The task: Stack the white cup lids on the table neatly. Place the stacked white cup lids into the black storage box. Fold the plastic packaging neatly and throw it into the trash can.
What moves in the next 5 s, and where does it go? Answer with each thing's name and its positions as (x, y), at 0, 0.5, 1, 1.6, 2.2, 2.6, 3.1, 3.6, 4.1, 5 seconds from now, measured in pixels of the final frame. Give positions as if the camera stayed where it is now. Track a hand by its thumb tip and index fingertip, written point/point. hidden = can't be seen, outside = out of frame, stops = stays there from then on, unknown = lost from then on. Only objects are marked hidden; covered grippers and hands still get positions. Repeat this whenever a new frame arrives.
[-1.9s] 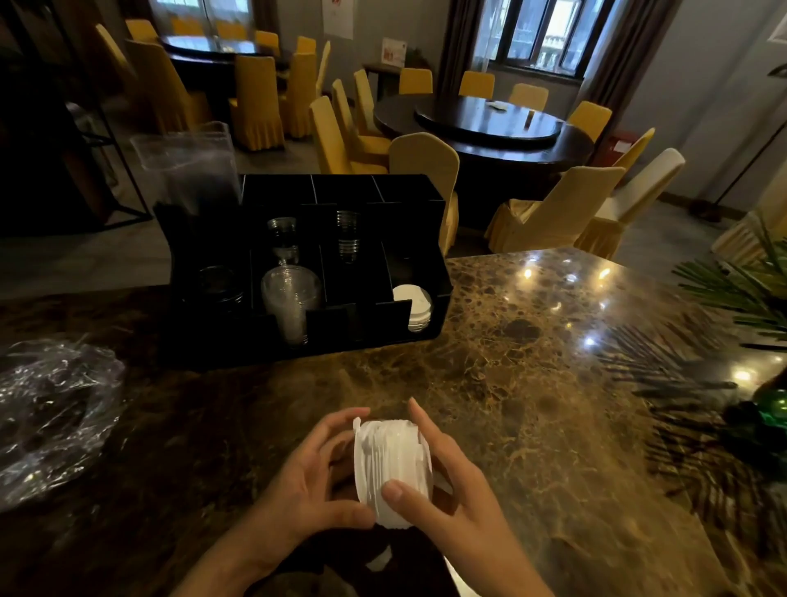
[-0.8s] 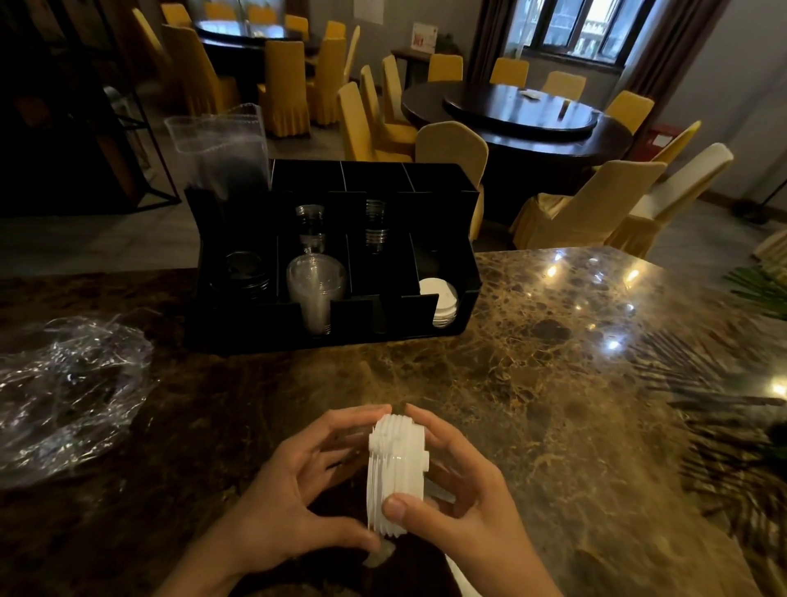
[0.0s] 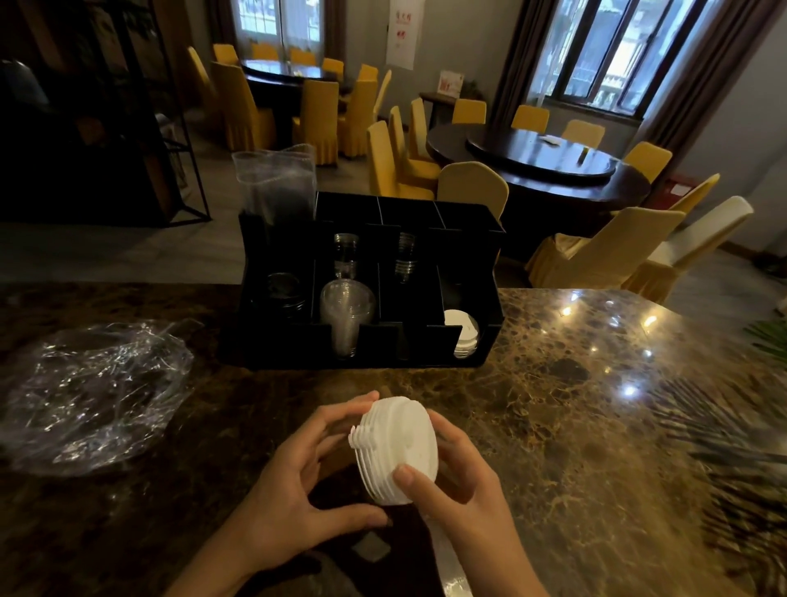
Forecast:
stack of white cup lids: (396, 449) (452, 390) (485, 319) (477, 295) (464, 304) (459, 309) (462, 317) stops
clear plastic packaging bag: (96, 394) (96, 394) (96, 394) (96, 394) (96, 394) (96, 394) (96, 394) (96, 394) (96, 394) (153, 388)
left hand: (389, 514)/(377, 405) (411, 395)/(419, 372) (429, 332)/(451, 337) (428, 331)/(461, 338) (431, 342)/(463, 345) (425, 345)/(461, 346) (438, 347)/(456, 345) (421, 363)/(424, 328) (218, 403)/(225, 352) outside
right hand: (393, 492)/(413, 415) (439, 407)/(474, 342) (475, 333)/(490, 294) (473, 308)/(473, 277) (464, 316)/(461, 294) (463, 336)/(459, 315) (463, 342)/(459, 321) (453, 343)/(449, 320) (292, 376)/(288, 354) outside

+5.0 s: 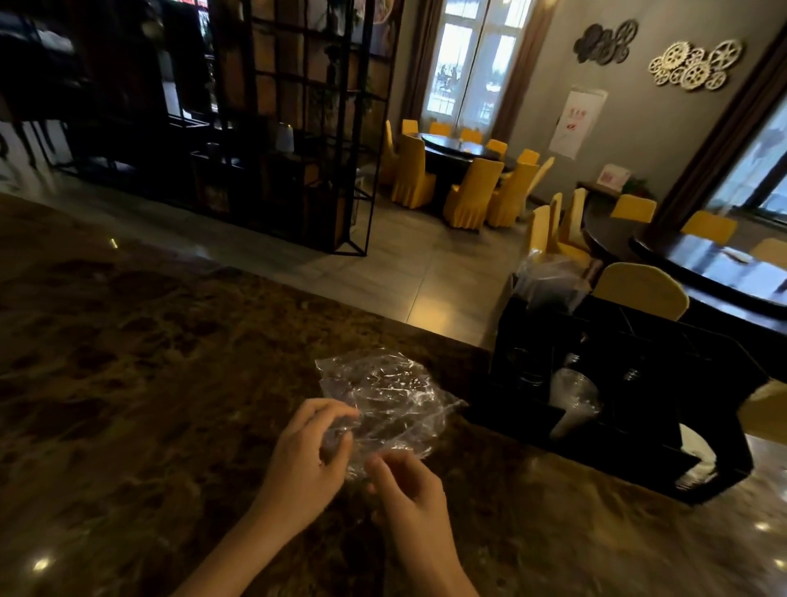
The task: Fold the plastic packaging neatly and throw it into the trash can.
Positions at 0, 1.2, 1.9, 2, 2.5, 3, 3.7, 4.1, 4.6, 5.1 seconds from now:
clear plastic packaging bag: (386, 406) (434, 464) (387, 422) (380, 420) (364, 424) (368, 407) (353, 455) (347, 463) (339, 460) (345, 440)
left hand: (351, 434)/(359, 414) (342, 388)/(347, 392) (273, 375)/(276, 375) (260, 382)/(262, 382) (214, 401)/(220, 402) (258, 342)/(267, 350) (332, 332)/(336, 343) (330, 339)/(337, 342) (318, 339)/(326, 342) (269, 335)/(278, 331)
right hand: (370, 451)/(362, 458) (425, 563)/(410, 562) (448, 518)/(449, 509) (445, 514)/(446, 506) (471, 501)/(440, 501) (440, 426)/(430, 426) (403, 375)/(401, 369) (405, 379)/(399, 370) (419, 381)/(412, 375) (470, 372)/(464, 365)

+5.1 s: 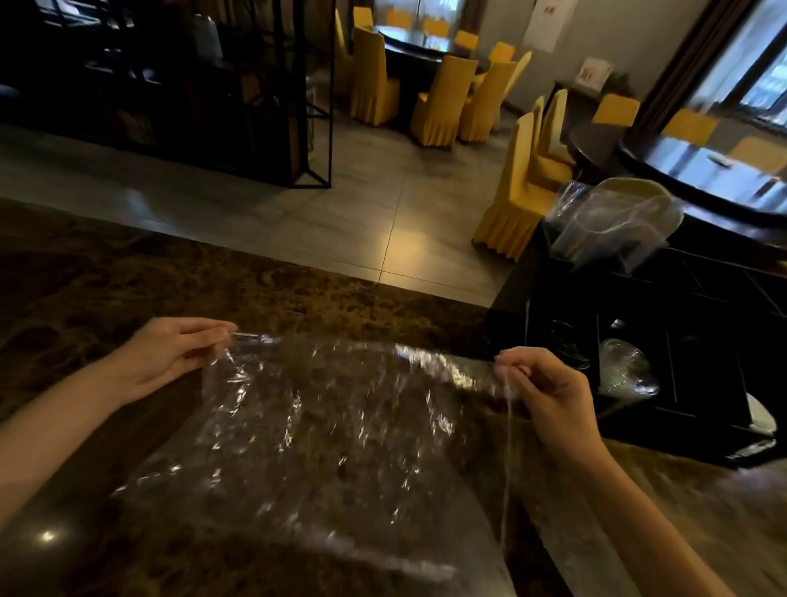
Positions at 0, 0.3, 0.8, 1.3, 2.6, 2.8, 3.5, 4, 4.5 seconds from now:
clear plastic packaging bag: (344, 449) (333, 457) (306, 424) (320, 428) (313, 478) (322, 453) (320, 442) (320, 442) (326, 455)
left hand: (221, 337)/(234, 330) (200, 351)/(208, 342) (155, 374)/(158, 367) (171, 452)/(172, 444) (268, 562)/(283, 510) (323, 527)/(334, 458) (328, 550)/(342, 466) (298, 364)/(295, 331) (286, 345)/(271, 317)
right hand: (507, 371)/(497, 361) (489, 356)/(483, 341) (458, 392)/(447, 382) (368, 514)/(351, 517) (351, 582)/(362, 524) (316, 548)/(320, 481) (367, 383)/(375, 349) (385, 371)/(401, 339) (408, 372)/(445, 336)

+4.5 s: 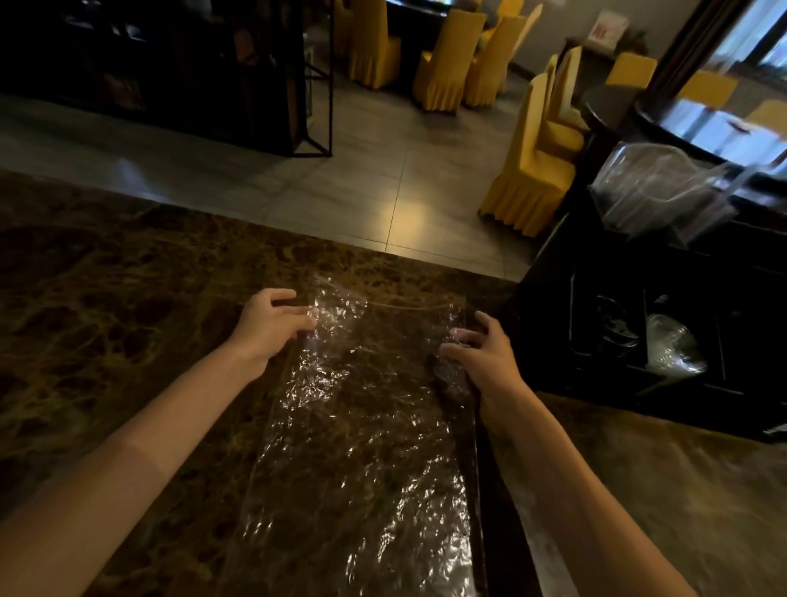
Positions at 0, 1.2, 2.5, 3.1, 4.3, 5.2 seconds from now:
clear plastic packaging bag: (369, 437) (364, 443) (362, 443) (366, 451) (349, 515) (384, 533)
left hand: (315, 324)/(297, 295) (262, 467)/(277, 459) (352, 404)/(346, 360) (349, 413)/(338, 362) (375, 430)/(371, 395) (341, 426)/(338, 348)
right hand: (442, 350)/(477, 312) (466, 464)/(454, 452) (375, 402)/(404, 358) (394, 405)/(422, 363) (410, 515)/(401, 464) (441, 495)/(449, 448)

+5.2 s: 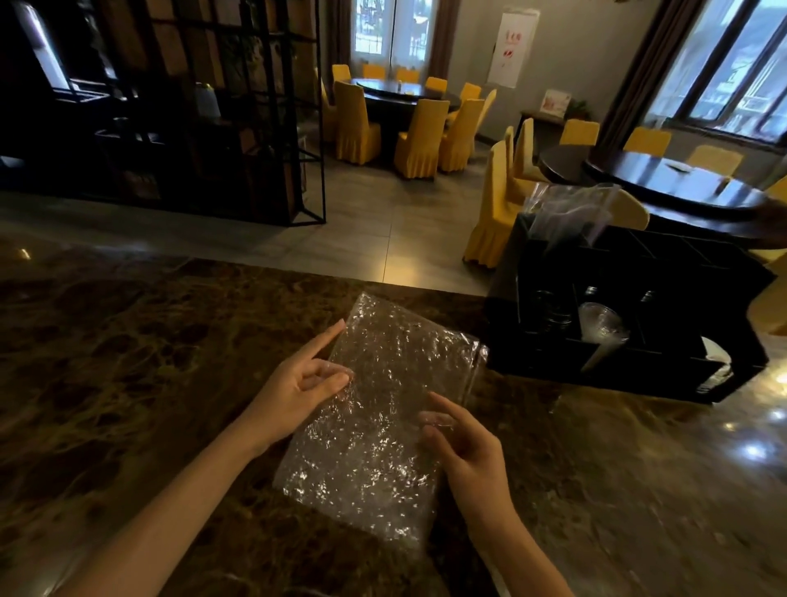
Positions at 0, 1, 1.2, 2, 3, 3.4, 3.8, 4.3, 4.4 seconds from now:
clear plastic packaging bag: (381, 416) (406, 389) (409, 379) (393, 438) (387, 438) (383, 444) (391, 453) (397, 453) (401, 458)
left hand: (349, 379)/(344, 324) (347, 414)/(365, 355) (340, 394)/(353, 354) (348, 476)/(344, 460) (385, 459)/(387, 410) (376, 452)/(368, 407) (377, 454)/(367, 408) (383, 452)/(371, 416) (384, 453)/(372, 423)
right hand: (428, 432)/(431, 397) (448, 421)/(453, 382) (453, 416)/(457, 384) (437, 491)/(436, 464) (377, 441)/(387, 403) (389, 443)/(403, 402) (417, 447)/(438, 408) (430, 524)/(449, 499) (424, 518)/(455, 496)

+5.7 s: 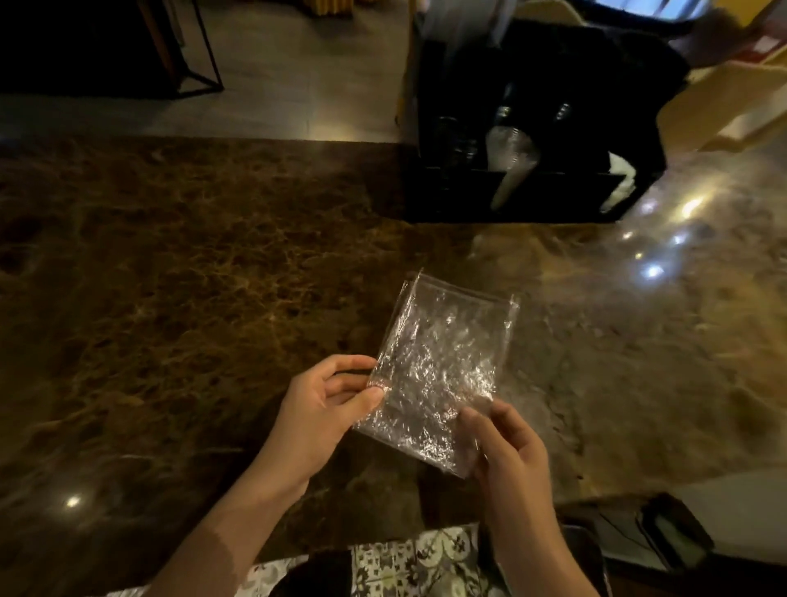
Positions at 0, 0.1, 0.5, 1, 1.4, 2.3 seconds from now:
clear plastic packaging bag: (438, 372) (488, 393) (686, 525) outside outside (536, 589)
left hand: (384, 392)/(378, 363) (433, 413)/(428, 382) (631, 539)/(629, 503) outside outside/(561, 592) (511, 584)/(507, 578)
right hand: (461, 412)/(460, 409) (515, 436)/(508, 434) (710, 588)/(702, 576) outside outside outside

